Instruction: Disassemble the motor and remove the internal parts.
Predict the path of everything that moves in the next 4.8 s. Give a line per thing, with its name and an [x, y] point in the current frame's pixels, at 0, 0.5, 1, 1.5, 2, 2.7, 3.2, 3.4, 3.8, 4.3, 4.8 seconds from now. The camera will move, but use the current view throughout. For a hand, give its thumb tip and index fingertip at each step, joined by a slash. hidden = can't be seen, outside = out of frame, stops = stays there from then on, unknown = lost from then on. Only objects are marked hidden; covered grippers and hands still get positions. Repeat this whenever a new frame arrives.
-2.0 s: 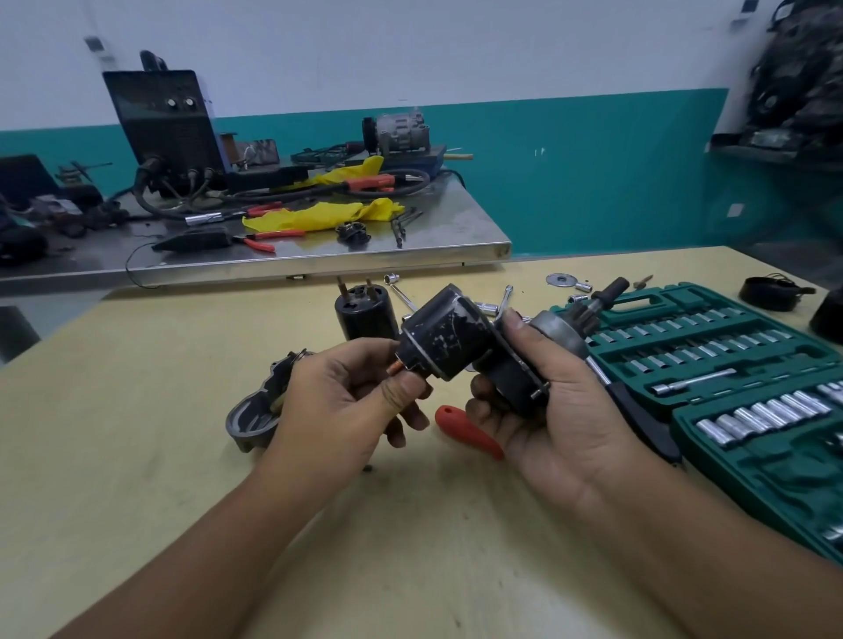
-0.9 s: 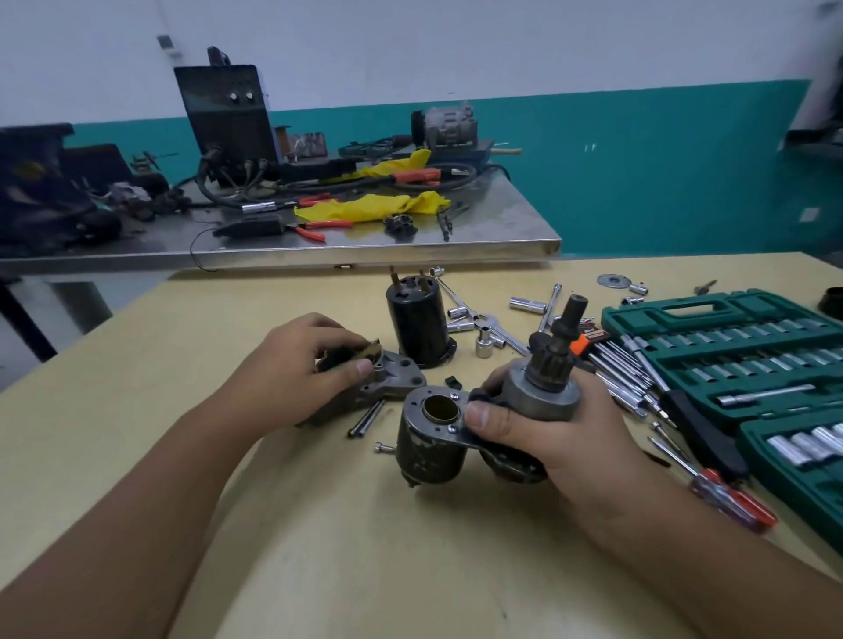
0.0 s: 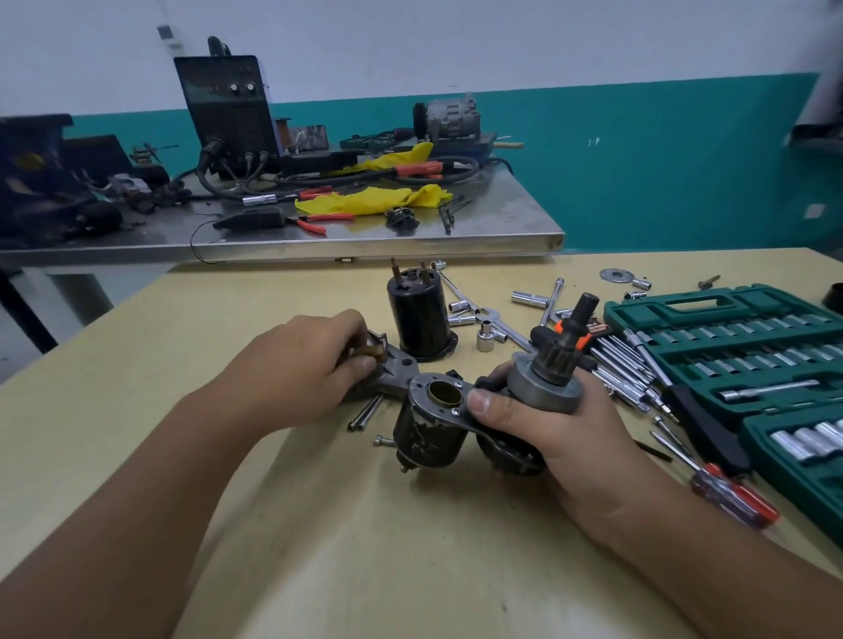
starter drive assembly with black solenoid and pinion shaft: [494, 411] [491, 409] [492, 410] [520, 392] [567, 363] [584, 351] [548, 349] [549, 353] [550, 355] [544, 358] [560, 352]
black cylindrical motor housing: [420, 314] [420, 314] [420, 314] [420, 314] [420, 314] [420, 314] [420, 314] [427, 310] [401, 307] [394, 306] [394, 306]
gray cast metal end housing: [375, 373] [370, 376] [343, 376] [338, 375] [361, 371] [361, 371] [361, 371] [361, 371] [361, 371] [336, 365] [336, 363]
brown plastic fork lever: [365, 349] [360, 363] [332, 334] [334, 322] [429, 404] [430, 416] [431, 426] stops
wire coil spring: hidden hidden hidden [385, 405] [567, 518] [549, 480] [497, 443] stops
left hand: [372, 357]/[359, 350] [371, 388]/[368, 354] [346, 356]/[336, 339] [349, 352]/[359, 338] [447, 421]/[448, 385] [549, 512]/[516, 482] [424, 256]/[393, 207] [451, 293]/[439, 265] [423, 288]/[409, 257] [343, 402]/[330, 368] [341, 395]/[328, 330]
right hand: [470, 404]/[483, 392] [471, 402]/[485, 391] [475, 403]/[485, 389] [500, 391]/[516, 366] [554, 331]/[562, 336] [580, 317]/[599, 334] [546, 334]/[554, 337] [535, 341]/[544, 355] [541, 343]/[552, 340] [537, 342]/[548, 334] [562, 336]/[576, 338]

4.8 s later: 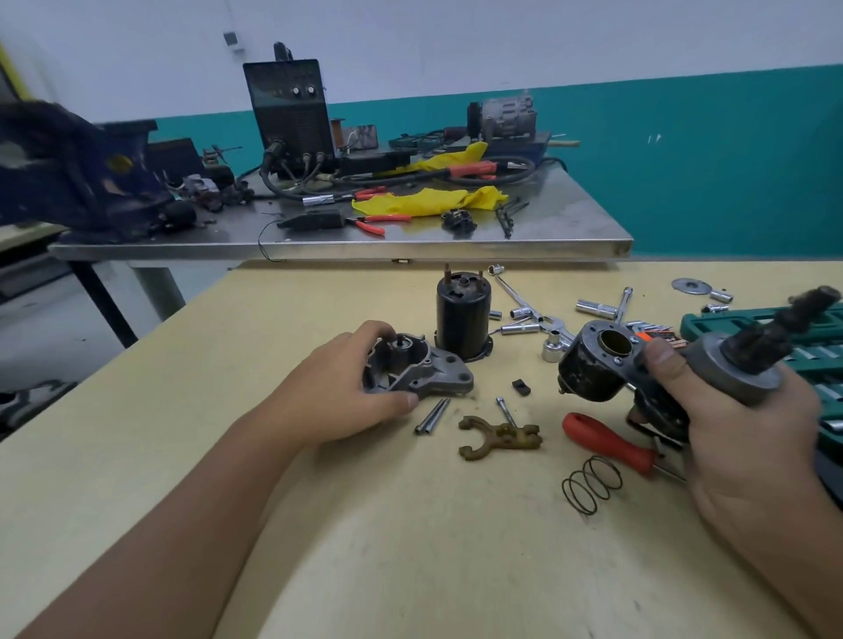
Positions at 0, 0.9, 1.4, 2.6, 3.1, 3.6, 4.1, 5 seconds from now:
starter drive assembly with black solenoid and pinion shaft: [659, 374] [645, 384] [651, 386] [330, 348] [365, 353] [387, 348] stops
gray cast metal end housing: [412, 369] [448, 382] stops
brown plastic fork lever: [499, 437] [499, 437] [499, 437] [506, 393] [560, 356] [635, 392] [584, 397] [578, 398]
silver cylindrical solenoid plunger: [400, 349] [473, 412] [499, 481] [499, 481] [499, 481] [493, 479] [498, 387] [512, 394]
left hand: [414, 400]/[397, 334] [454, 383]/[465, 394] [573, 407]/[543, 305] [313, 308]/[307, 322] [342, 325]/[342, 365] [516, 518]/[524, 450] [527, 415]/[517, 360] [556, 430]/[529, 365]
right hand: [666, 358]/[669, 358] [657, 381]/[636, 371] [652, 374]/[627, 358] [532, 412]/[525, 396] [582, 373]/[587, 352] [631, 329]/[620, 319] [572, 457]/[570, 392] [558, 428]/[569, 385]

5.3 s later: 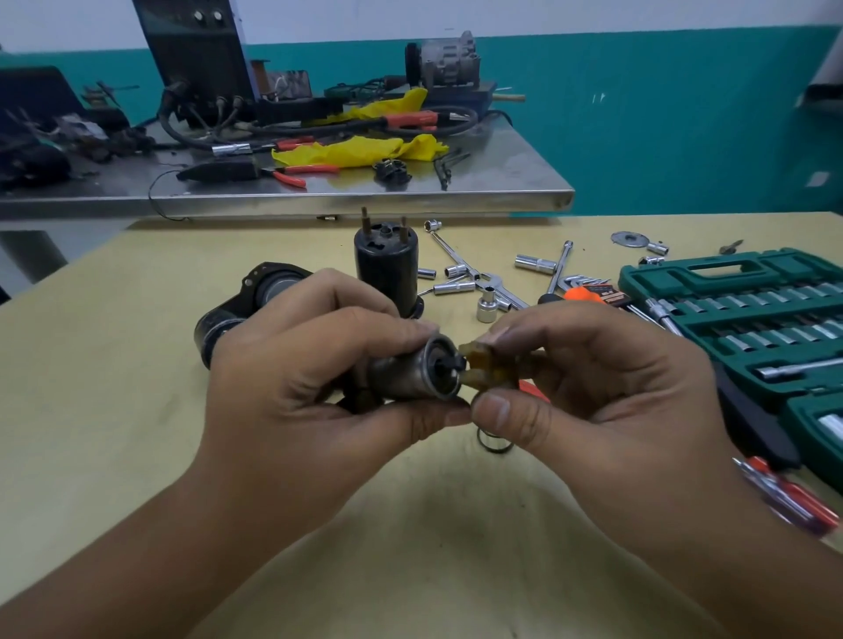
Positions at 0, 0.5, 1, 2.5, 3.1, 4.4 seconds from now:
starter drive assembly with black solenoid and pinion shaft: [253, 300] [253, 300] [253, 300] [253, 300] [259, 317] [508, 387]
brown plastic fork lever: [495, 366] [492, 365] [479, 373] [464, 316] [562, 337] [623, 298]
silver cylindrical solenoid plunger: [419, 370] [417, 372] [411, 376] [453, 383] [517, 378] hidden
left hand: [471, 399]/[432, 333] [461, 391]/[424, 334] [425, 403]/[411, 363] [477, 422]/[457, 366] [274, 315]/[240, 344] [506, 465]/[403, 429]
right hand: [465, 401]/[488, 345] [471, 404]/[495, 348] [465, 407]/[470, 366] [428, 420]/[440, 396] [479, 402]/[503, 365] [538, 333]/[554, 314]

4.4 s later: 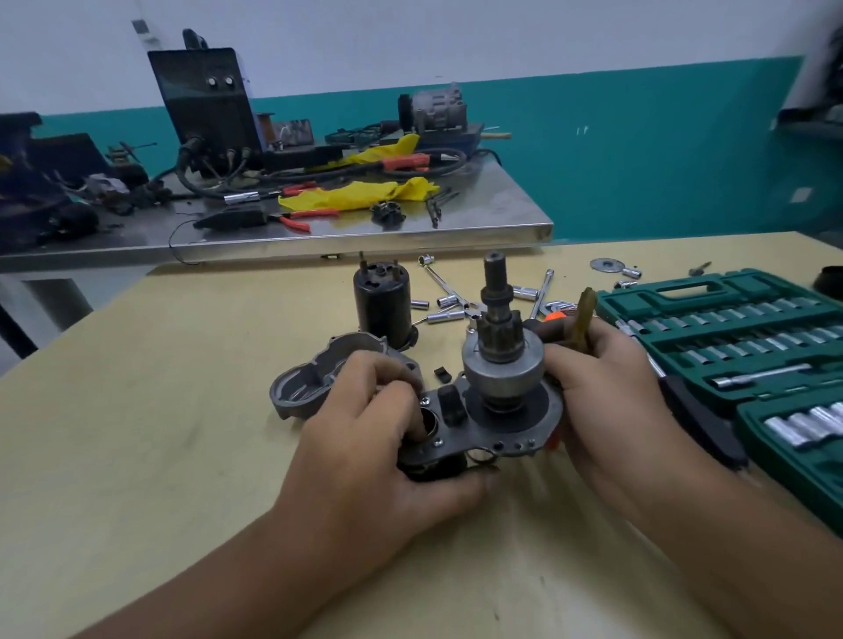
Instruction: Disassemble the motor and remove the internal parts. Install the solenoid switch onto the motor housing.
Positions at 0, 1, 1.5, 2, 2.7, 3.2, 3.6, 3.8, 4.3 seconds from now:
starter drive assembly with black solenoid and pinion shaft: [481, 402] [495, 439] [507, 462] [507, 470] [487, 481] [483, 490] [493, 494] [502, 520] [506, 512]
black cylindrical motor housing: [383, 304] [383, 304] [383, 304] [383, 304] [383, 304] [391, 303] [347, 260] [370, 328] [407, 383]
brown plastic fork lever: [582, 323] [652, 250] [549, 283] [532, 355] [513, 343] stops
silver cylindrical solenoid plunger: hidden [603, 284] [541, 333] [538, 350] [535, 369] stops
left hand: [485, 469]/[396, 441] [489, 471]/[431, 456] [511, 557]/[489, 443] [507, 565]/[511, 429] [433, 404]/[414, 353] [426, 314]/[380, 281] [327, 224]/[344, 245] [325, 293]/[380, 303] [375, 355]/[425, 331]
right hand: [513, 356]/[527, 338] [612, 258]/[655, 227] [535, 307]/[547, 279] [510, 387]/[518, 355] [524, 519]/[508, 419] [510, 558]/[503, 404] [523, 541]/[509, 417] [502, 578]/[507, 443] [528, 551]/[502, 427]

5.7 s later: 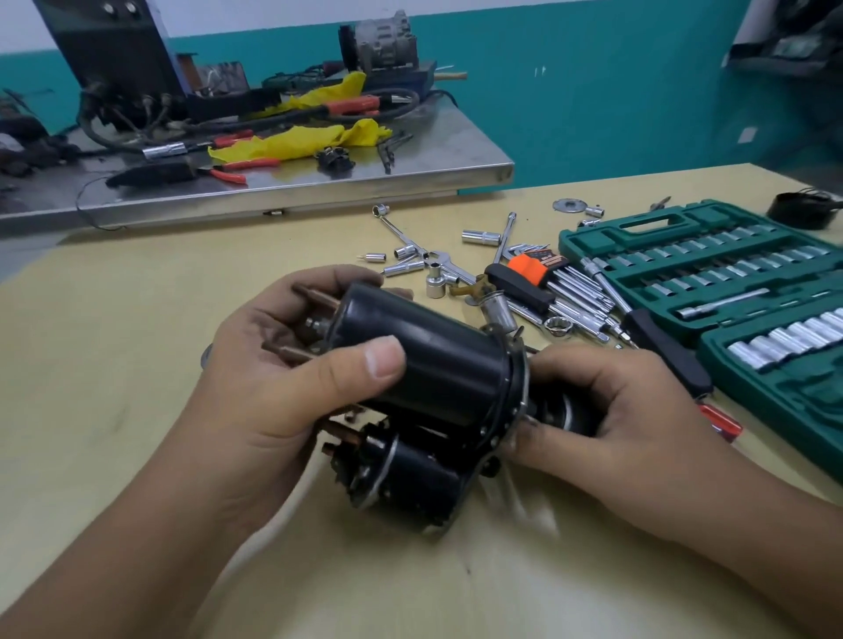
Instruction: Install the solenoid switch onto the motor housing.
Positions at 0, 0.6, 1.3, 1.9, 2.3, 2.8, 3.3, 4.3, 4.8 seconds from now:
starter drive assembly with black solenoid and pinion shaft: [474, 455] [464, 468] [483, 484] [491, 469] [488, 461] [490, 453] [490, 442] [491, 421] [489, 440]
black cylindrical motor housing: [424, 362] [412, 379] [437, 384] [439, 367] [436, 366] [403, 359] [340, 310] [412, 335] [408, 354]
left hand: [402, 365]/[384, 284] [381, 359]/[375, 339] [410, 382]/[396, 314] [418, 374]/[377, 285] [392, 350]/[368, 290] [378, 470]/[367, 287] [318, 318]/[343, 313] [369, 335]/[377, 311] [357, 278]/[349, 296]
right hand: [494, 442]/[488, 395] [501, 468]/[506, 378] [483, 566]/[493, 356] [480, 503]/[549, 312] [478, 481]/[555, 314] [479, 467]/[559, 330] unknown

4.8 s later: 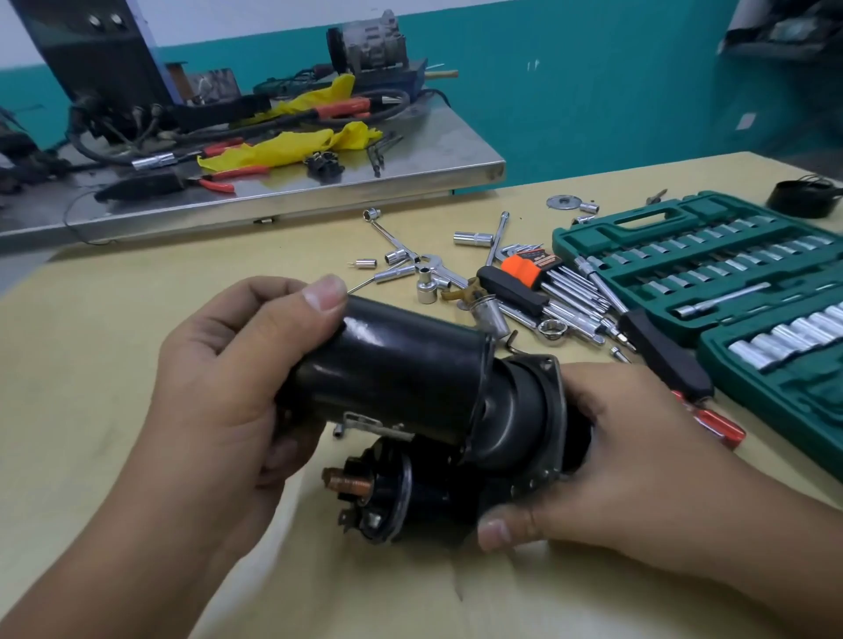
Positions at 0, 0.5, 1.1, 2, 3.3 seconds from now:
starter drive assembly with black solenoid and pinion shaft: [474, 461] [486, 465] [488, 486] [532, 423] [429, 443]
black cylindrical motor housing: [389, 372] [362, 382] [438, 392] [433, 348] [374, 322]
left hand: [325, 298]/[324, 314] [286, 268]/[292, 378] [401, 365]/[366, 332] [514, 459]/[357, 252] [398, 441]/[364, 278]
right hand: [476, 583]/[454, 411] [489, 633]/[462, 463] [472, 596]/[461, 417] [458, 526]/[457, 388] [408, 381]/[406, 273]

